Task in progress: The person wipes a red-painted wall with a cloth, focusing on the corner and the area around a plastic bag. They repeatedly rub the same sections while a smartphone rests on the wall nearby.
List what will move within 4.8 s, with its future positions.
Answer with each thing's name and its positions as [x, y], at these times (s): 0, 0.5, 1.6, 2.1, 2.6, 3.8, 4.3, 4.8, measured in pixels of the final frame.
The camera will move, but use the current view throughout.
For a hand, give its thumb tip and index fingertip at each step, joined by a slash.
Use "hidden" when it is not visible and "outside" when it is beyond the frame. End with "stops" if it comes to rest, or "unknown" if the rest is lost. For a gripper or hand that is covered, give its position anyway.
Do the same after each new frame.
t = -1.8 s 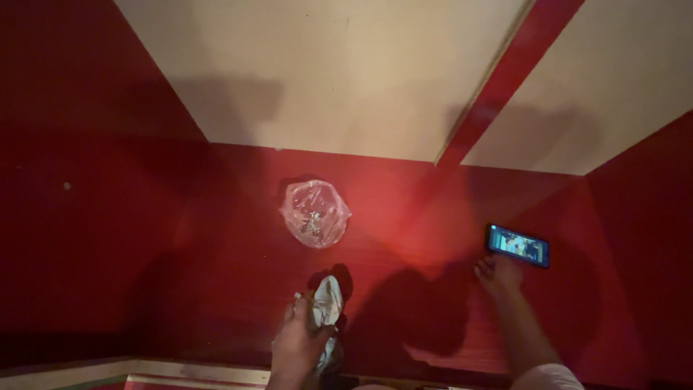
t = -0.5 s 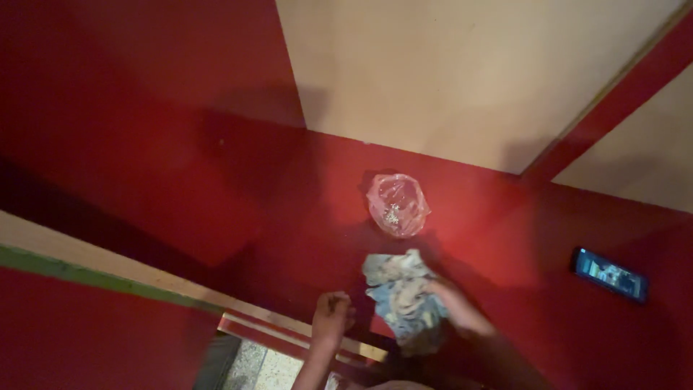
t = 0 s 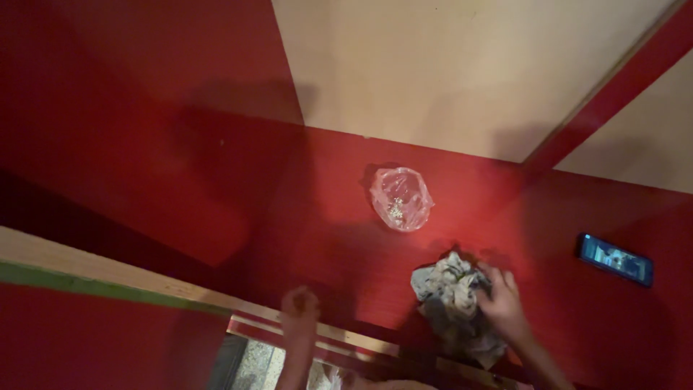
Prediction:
blue and white patterned cloth: [455, 302] [434, 296] [449, 294] [359, 270] [328, 279] [398, 312] [421, 300] [377, 301]
left hand: [310, 297]/[303, 290] [277, 292]/[271, 284] [323, 340]/[292, 296] [329, 344]/[279, 300] stops
right hand: [472, 291]/[478, 266] [427, 298]/[426, 275] [423, 286]/[445, 263] [341, 259]/[334, 248] [319, 316]/[310, 314] [381, 348]/[372, 339] [409, 307]/[401, 280] [361, 300]/[355, 284]

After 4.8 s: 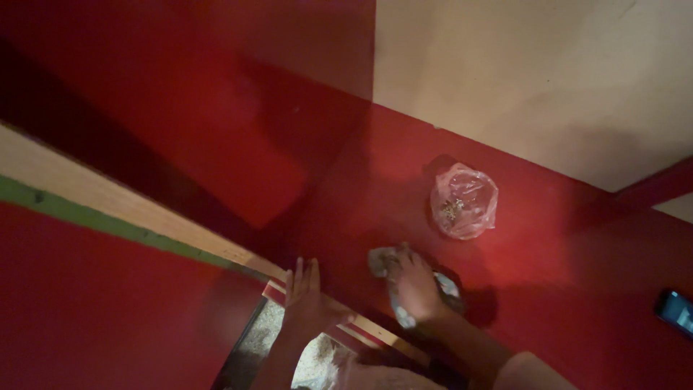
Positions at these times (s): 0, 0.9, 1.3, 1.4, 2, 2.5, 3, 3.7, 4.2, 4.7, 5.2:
blue and white patterned cloth: [412, 287] [402, 293] [388, 301] [393, 300] [417, 245] [419, 299] [406, 307] [410, 268] [435, 313] [431, 284] [426, 262]
left hand: [355, 321]/[312, 261] [349, 322]/[308, 261] [363, 336]/[334, 265] [369, 342]/[337, 271] [366, 345]/[334, 271] [371, 343]/[336, 271] [372, 346]/[338, 274] [369, 344]/[337, 271] stops
right hand: [395, 282]/[391, 264] [376, 308]/[365, 294] [369, 278]/[365, 263] [382, 268]/[378, 250] [412, 238]/[404, 232] [391, 319]/[384, 304] [394, 281]/[394, 274] [400, 276]/[390, 264] [407, 326]/[404, 316] [428, 263]/[430, 252] [425, 262]/[422, 256]

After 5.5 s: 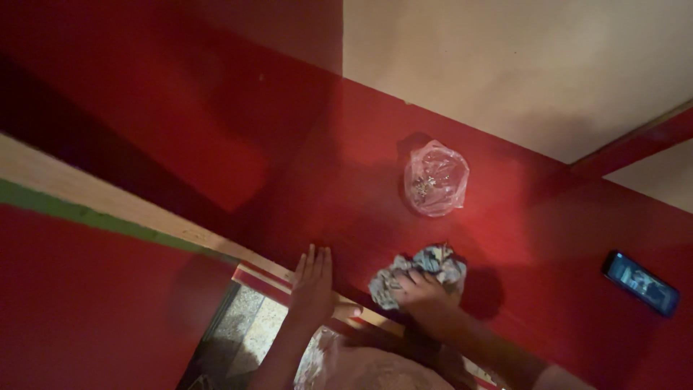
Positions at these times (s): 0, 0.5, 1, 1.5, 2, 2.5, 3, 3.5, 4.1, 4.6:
blue and white patterned cloth: [419, 275] [432, 285] [449, 188] [430, 277] [444, 287] [450, 200] [537, 291] [508, 244] [397, 231] [430, 264]
pink plastic bag: [436, 179] [436, 179] [436, 179] [436, 179] [436, 179] [436, 179] [451, 182] [397, 175] [350, 174] [364, 195]
left hand: [361, 310]/[326, 248] [359, 314]/[323, 248] [359, 317]/[323, 249] [357, 314]/[321, 248] [359, 313]/[321, 248] [360, 299]/[327, 243] [430, 220]/[430, 210] [365, 200]/[365, 195] [337, 219]/[339, 209] [361, 240]/[360, 233]
right hand: [404, 308]/[397, 297] [404, 286]/[399, 276] [456, 198]/[449, 171] [413, 303]/[409, 292] [414, 295]/[415, 278] [459, 202]/[453, 175] [532, 284]/[549, 258] [491, 237]/[499, 216] [391, 252]/[374, 242] [420, 305]/[410, 301]

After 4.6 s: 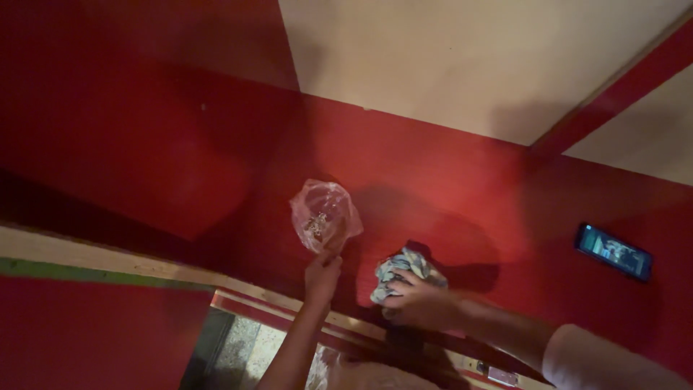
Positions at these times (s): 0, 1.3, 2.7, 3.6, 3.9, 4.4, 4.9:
blue and white patterned cloth: [407, 275] [429, 280] [414, 274] [399, 283] [353, 240] [441, 279] [404, 279]
pink plastic bag: [325, 217] [333, 222] [330, 226] [315, 237] [300, 241] [310, 239] [318, 237]
left hand: [338, 259]/[337, 252] [326, 275]/[319, 259] [335, 282]/[329, 264] [331, 287]/[330, 271] [329, 290]/[329, 273] [330, 287]/[329, 269] [330, 282]/[326, 266]
right hand: [402, 318]/[392, 315] [431, 306]/[420, 282] [377, 296]/[383, 253] [383, 272]/[386, 257] [345, 234]/[348, 213] [421, 252]/[413, 232] [374, 287]/[367, 268]

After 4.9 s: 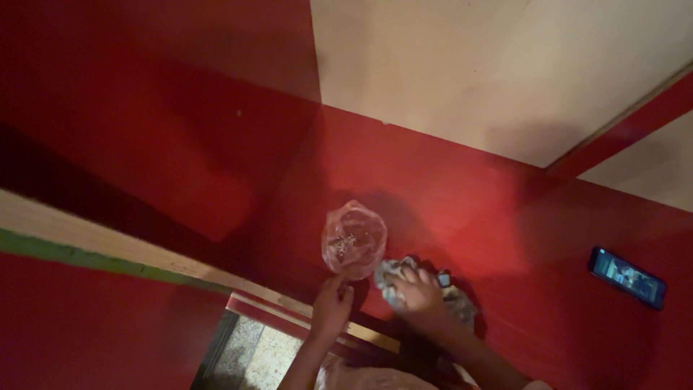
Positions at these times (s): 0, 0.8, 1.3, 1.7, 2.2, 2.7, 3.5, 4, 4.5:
blue and white patterned cloth: [426, 290] [436, 305] [382, 254] [455, 303] [440, 304] [444, 281] [486, 305] [457, 307] [437, 265]
left hand: [350, 287]/[346, 271] [350, 283]/[346, 270] [350, 285]/[348, 273] [350, 283]/[346, 267] [350, 280]/[346, 266] [349, 285]/[352, 274] [348, 278]/[347, 268] [352, 281]/[350, 270] [360, 289]/[359, 276]
right hand: [395, 296]/[389, 276] [407, 288]/[403, 273] [379, 245]/[366, 220] [437, 294]/[434, 281] [404, 315]/[404, 308] [418, 262]/[418, 245] [464, 288]/[462, 269] [429, 303]/[425, 295] [419, 241]/[425, 215]

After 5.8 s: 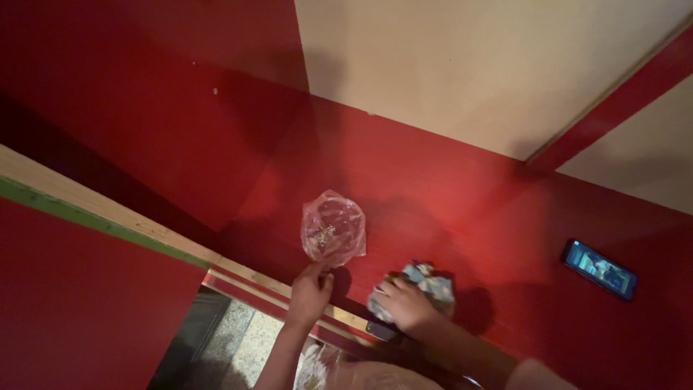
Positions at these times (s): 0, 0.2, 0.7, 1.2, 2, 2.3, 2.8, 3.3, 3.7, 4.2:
blue and white patterned cloth: [415, 292] [453, 300] [386, 232] [421, 240] [482, 293] [493, 302] [499, 303] [495, 304] [487, 296] [400, 283]
pink plastic bag: [334, 229] [333, 230] [329, 228] [333, 228] [397, 251] [416, 266] [426, 259] [395, 253] [387, 251] [295, 308]
left hand: [330, 276]/[329, 260] [329, 276]/[328, 262] [328, 278]/[330, 261] [328, 269]/[330, 259] [406, 262]/[385, 202] [428, 303]/[423, 235] [413, 266]/[424, 246] [403, 282]/[399, 248] [381, 264]/[388, 246] [299, 312]/[298, 302]
right hand: [391, 309]/[378, 296] [421, 308]/[411, 287] [379, 212]/[383, 191] [426, 228]/[430, 199] [466, 307]/[476, 278] [479, 317]/[490, 290] [484, 320]/[496, 290] [478, 319]/[491, 291] [468, 313]/[479, 285] [377, 289]/[387, 265]

